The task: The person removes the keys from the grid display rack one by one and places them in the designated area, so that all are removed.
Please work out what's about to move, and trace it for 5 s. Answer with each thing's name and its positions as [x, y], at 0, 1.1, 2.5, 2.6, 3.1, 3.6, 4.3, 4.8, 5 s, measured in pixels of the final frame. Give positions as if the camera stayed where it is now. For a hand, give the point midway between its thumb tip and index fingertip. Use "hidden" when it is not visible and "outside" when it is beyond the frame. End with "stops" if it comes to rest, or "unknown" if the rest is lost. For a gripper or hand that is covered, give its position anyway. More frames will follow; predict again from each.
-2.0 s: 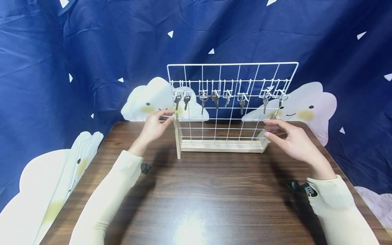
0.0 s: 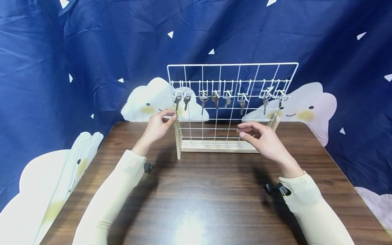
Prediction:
right hand: [243, 131] [228, 129] [207, 124] [206, 124] [200, 121] [194, 119] [186, 116] [184, 112] [184, 110]

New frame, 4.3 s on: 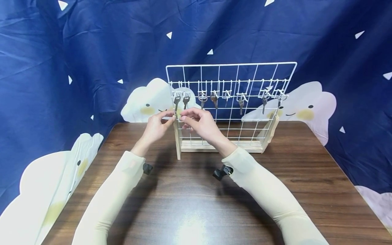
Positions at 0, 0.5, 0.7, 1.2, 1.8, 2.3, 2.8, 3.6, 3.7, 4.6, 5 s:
small silver key with ring: [177, 101] [177, 101] [177, 101] [177, 101] [177, 102] [176, 103] [175, 104] [174, 104] [174, 104] [174, 107] [173, 110]
right hand: [185, 116] [183, 113] [183, 110] [182, 106] [184, 105] [183, 105] [182, 104] [181, 104] [181, 104] [180, 106] [180, 108]

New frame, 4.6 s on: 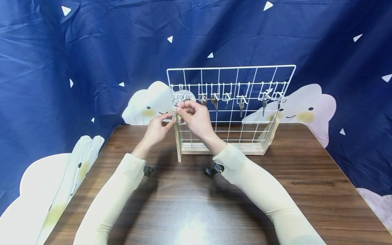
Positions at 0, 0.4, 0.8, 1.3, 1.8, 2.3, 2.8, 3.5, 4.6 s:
small silver key with ring: [175, 109] [174, 112] [176, 118] [179, 124] [183, 132] [186, 139] [186, 147] [187, 156] [188, 168]
right hand: [181, 108] [181, 111] [182, 116] [185, 122] [190, 130] [192, 136] [193, 143] [193, 152] [193, 163]

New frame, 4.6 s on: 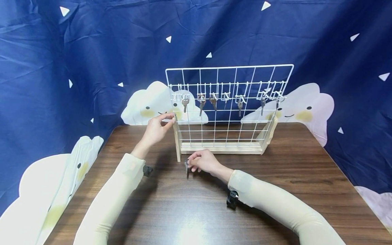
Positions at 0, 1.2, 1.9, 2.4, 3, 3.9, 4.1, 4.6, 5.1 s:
right hand: [193, 162] [195, 168] [195, 169] [197, 169] [199, 168] [196, 163] [196, 162] [195, 158] [195, 153]

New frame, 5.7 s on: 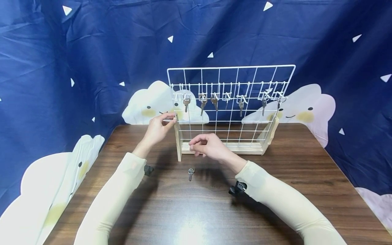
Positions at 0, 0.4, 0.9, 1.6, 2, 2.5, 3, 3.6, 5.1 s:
right hand: [194, 146] [194, 141] [192, 137] [190, 125] [190, 120] [190, 115] [193, 110] [193, 107] [190, 106]

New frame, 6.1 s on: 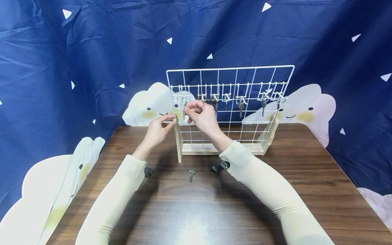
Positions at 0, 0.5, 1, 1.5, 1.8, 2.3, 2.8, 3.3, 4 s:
small silver key with ring: [183, 108] [183, 111] [183, 113] [184, 117] [186, 121] [190, 126] [194, 132] [197, 139] [199, 149]
right hand: [189, 109] [189, 110] [189, 111] [190, 115] [193, 118] [196, 125] [200, 130] [203, 137] [204, 147]

